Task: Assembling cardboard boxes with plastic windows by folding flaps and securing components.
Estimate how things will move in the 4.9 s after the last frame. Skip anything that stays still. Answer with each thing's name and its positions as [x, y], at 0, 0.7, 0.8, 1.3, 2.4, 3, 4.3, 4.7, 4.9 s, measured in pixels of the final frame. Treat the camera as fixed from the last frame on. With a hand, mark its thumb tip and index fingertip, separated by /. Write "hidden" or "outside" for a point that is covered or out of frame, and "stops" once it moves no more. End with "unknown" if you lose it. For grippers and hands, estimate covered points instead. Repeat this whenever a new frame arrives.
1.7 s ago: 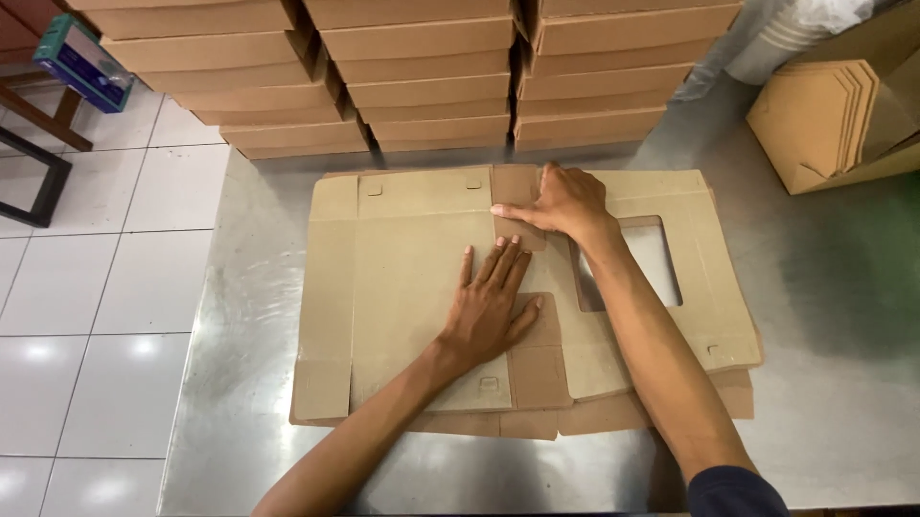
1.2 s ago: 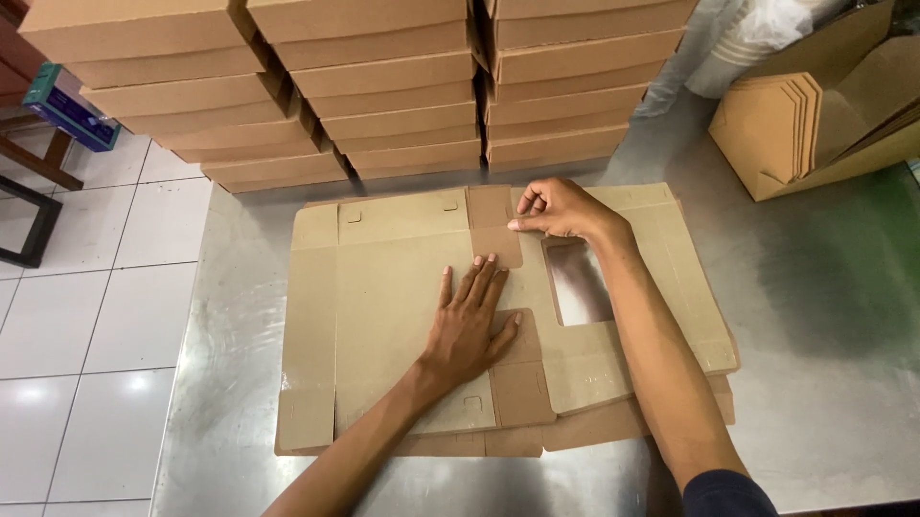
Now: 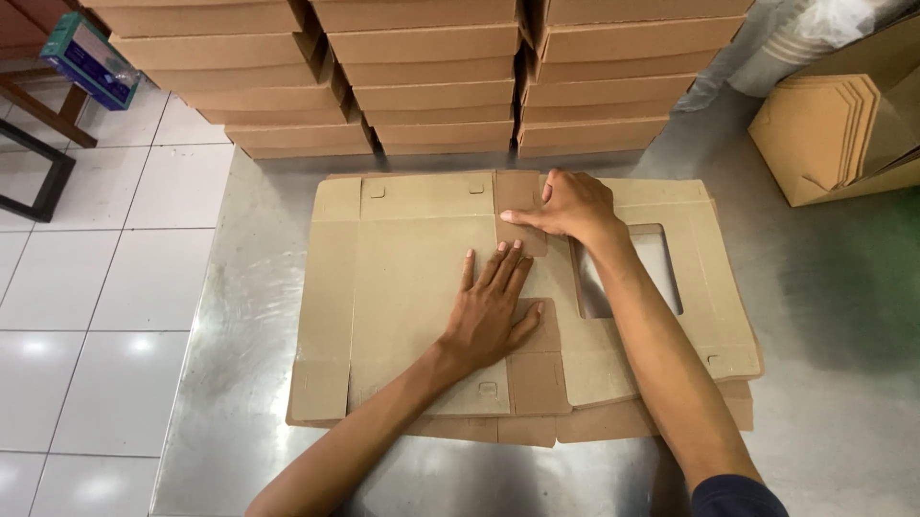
flat cardboard box blank with plastic window: [523, 284] [528, 288] [529, 290] [533, 286] [541, 302] [541, 296] [537, 289] stops
left hand: [540, 306]/[531, 260] [522, 284]/[523, 247] [515, 268]/[517, 232] [504, 185]/[501, 178] [546, 400]/[560, 398] [529, 377]/[523, 375] [523, 335]/[524, 316] stops
right hand: [508, 221]/[543, 207] [554, 256]/[555, 243] [548, 304]/[546, 281] [545, 377]/[533, 368] [535, 301]/[542, 279] [554, 355]/[545, 338] [583, 370]/[566, 354] [570, 377]/[544, 356] [559, 380]/[532, 358]

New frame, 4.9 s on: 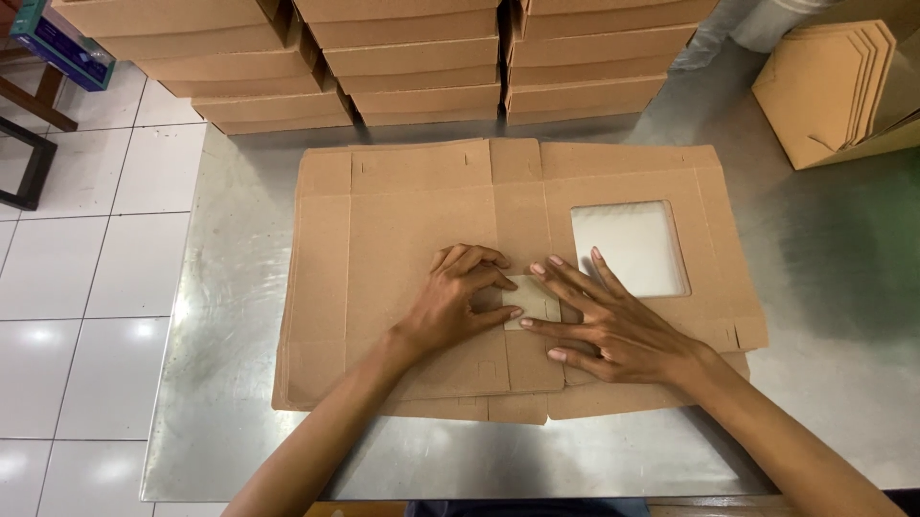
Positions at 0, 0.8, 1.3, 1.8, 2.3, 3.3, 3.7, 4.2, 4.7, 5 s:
left hand: [510, 310]/[510, 288] [511, 309]/[513, 287] [513, 310]/[515, 287] [513, 309]/[515, 286] [512, 310]/[515, 284] [520, 205]/[522, 150] [516, 214]/[521, 151] [539, 282]/[534, 241] stops
right hand: [548, 355]/[520, 333] [506, 333]/[536, 304] [564, 323]/[597, 284] [544, 324]/[574, 276] [518, 326]/[535, 257] [537, 339]/[535, 264] [533, 352]/[530, 276] [543, 320]/[544, 265] [533, 205]/[552, 189] [513, 206]/[551, 188]

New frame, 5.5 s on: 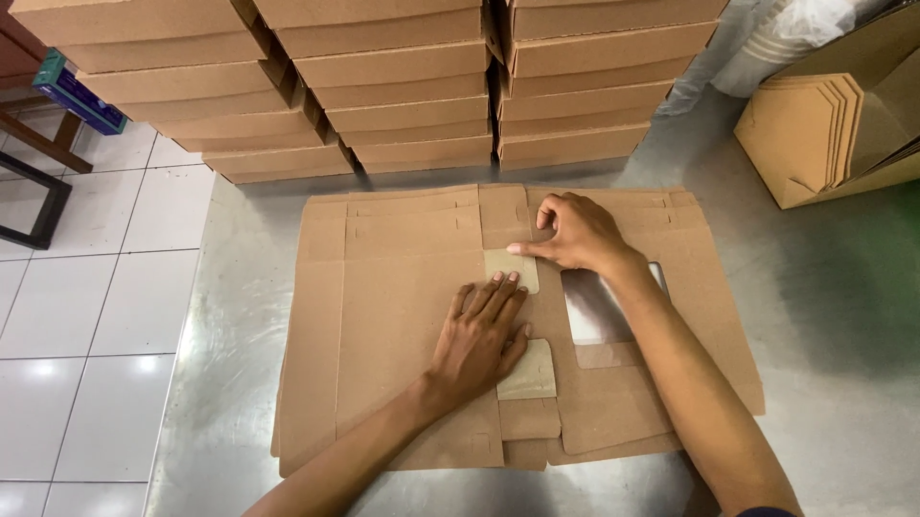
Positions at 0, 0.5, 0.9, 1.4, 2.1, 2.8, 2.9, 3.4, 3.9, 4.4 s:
flat cardboard box blank with plastic window: [517, 319] [518, 320] [519, 317] [520, 317] [520, 318] [518, 319] [518, 319] [519, 320] [518, 319] [517, 344]
left hand: [527, 328]/[526, 293] [528, 328]/[528, 294] [527, 329]/[529, 295] [528, 329]/[529, 294] [527, 328]/[526, 295] [525, 329]/[527, 295] [525, 329]/[526, 295] [526, 328]/[525, 295] [527, 331]/[526, 298] [533, 449]/[537, 432]
right hand: [516, 256]/[546, 233] [536, 254]/[547, 230] [503, 257]/[542, 231] [490, 253]/[541, 224] [532, 251]/[545, 226] [504, 259]/[540, 228] [494, 259]/[538, 226] [506, 258]/[541, 224] [518, 262]/[541, 231] [531, 257]/[560, 265]

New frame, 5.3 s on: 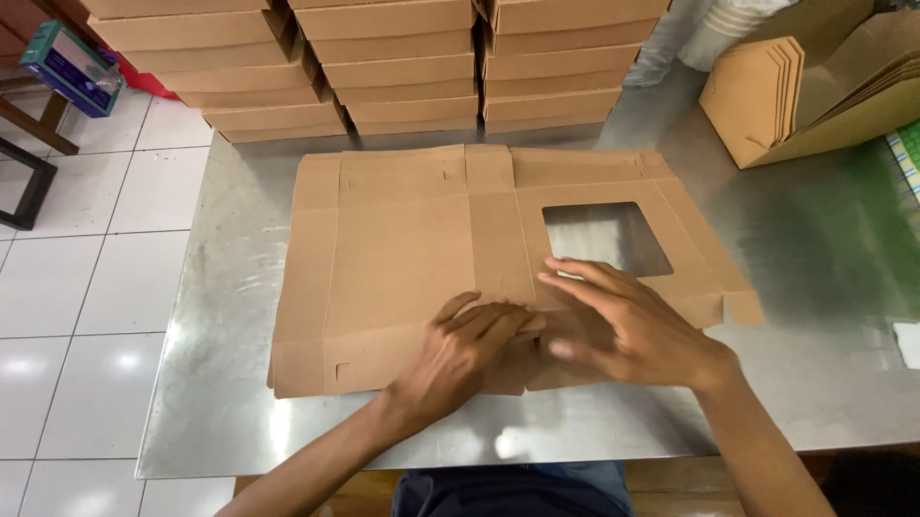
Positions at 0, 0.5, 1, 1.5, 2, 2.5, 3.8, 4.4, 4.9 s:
flat cardboard box blank with plastic window: [503, 258] [507, 253] [501, 263] [491, 237] [476, 202] [463, 193] [490, 269] [489, 265] [497, 264]
left hand: [508, 328]/[527, 316] [506, 293]/[519, 279] [506, 326]/[518, 319] [525, 378]/[523, 343] [416, 193]/[366, 140] [463, 84]/[411, 15] [483, 220]/[468, 163] [484, 223]/[491, 211] [501, 203]/[505, 201]
right hand: [549, 348]/[536, 275] [564, 340]/[564, 275] [612, 350]/[574, 301] [619, 266]/[605, 242] [699, 167]/[718, 142] [588, 79]/[593, 65] [493, 379]/[483, 350] [491, 306]/[492, 284] [501, 302]/[500, 288]

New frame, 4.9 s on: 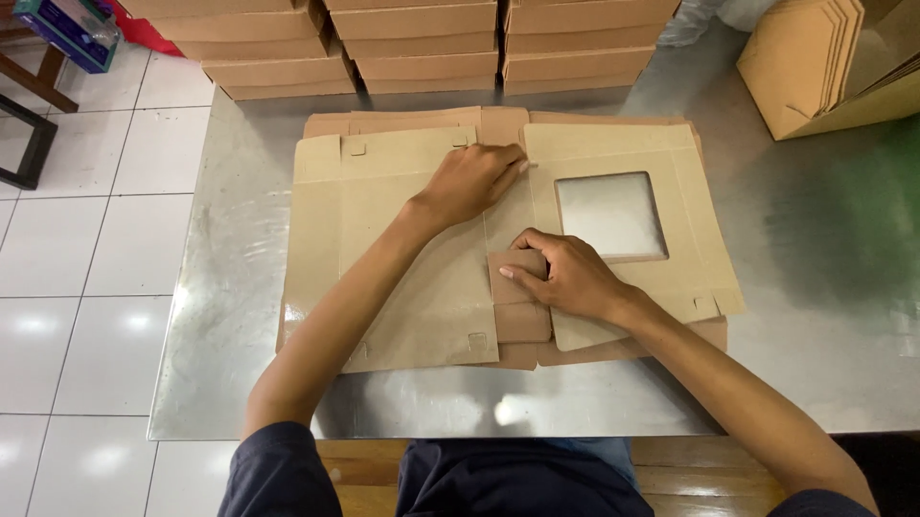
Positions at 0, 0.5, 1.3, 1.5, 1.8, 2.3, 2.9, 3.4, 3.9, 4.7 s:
flat cardboard box blank with plastic window: [513, 238] [565, 217] [549, 196] [550, 197] [567, 206] stops
left hand: [520, 174]/[524, 172] [576, 138]/[587, 122] [493, 365]/[512, 240] [485, 345]/[516, 248] [473, 279]/[485, 274] [470, 244]/[473, 235] [469, 246]/[468, 221] [467, 245]/[465, 222] [473, 244]/[473, 220] [473, 244]/[473, 218]
right hand: [517, 278]/[515, 264] [565, 256]/[553, 247] [578, 250]/[569, 242] [585, 291]/[577, 282] [589, 320]/[580, 306] [563, 313]/[562, 298] [471, 296]/[468, 288] [418, 301]/[424, 289] [498, 295]/[483, 279] [496, 308]/[464, 272]

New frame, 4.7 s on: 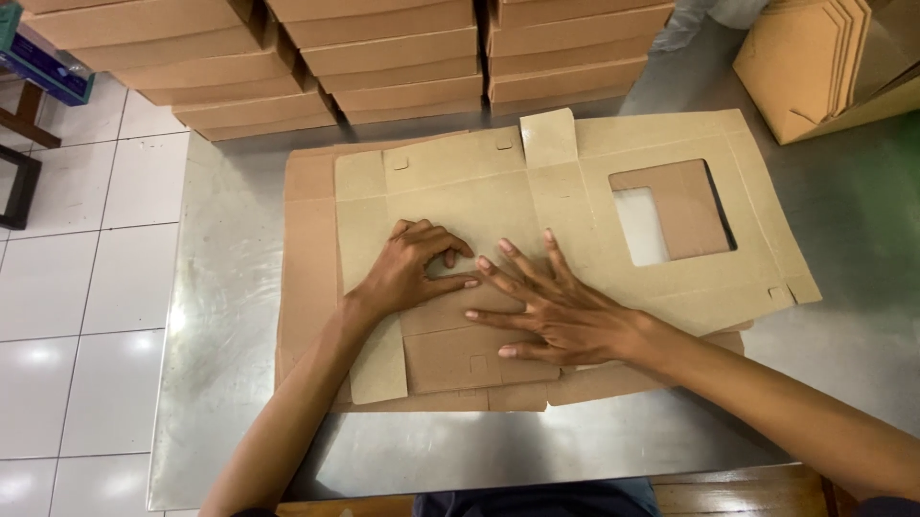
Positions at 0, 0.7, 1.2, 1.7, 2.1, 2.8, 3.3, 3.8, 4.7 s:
flat cardboard box blank with plastic window: [563, 241] [565, 241] [568, 245] [568, 247] [572, 247] [565, 249] [577, 267] [589, 281] [593, 268]
left hand: [471, 282]/[469, 255] [458, 274]/[461, 251] [473, 282]/[469, 255] [475, 283]/[473, 254] [461, 277]/[465, 252] [469, 298]/[467, 264] [470, 343]/[477, 282] [482, 355]/[491, 323] [519, 413]/[520, 367]
right hand: [501, 353]/[464, 316] [430, 361]/[397, 321] [548, 340]/[519, 291] [520, 352]/[488, 307] [434, 369]/[408, 325] [505, 350]/[482, 298] [540, 359]/[525, 308] [579, 267]/[568, 226] [530, 175]/[535, 150]

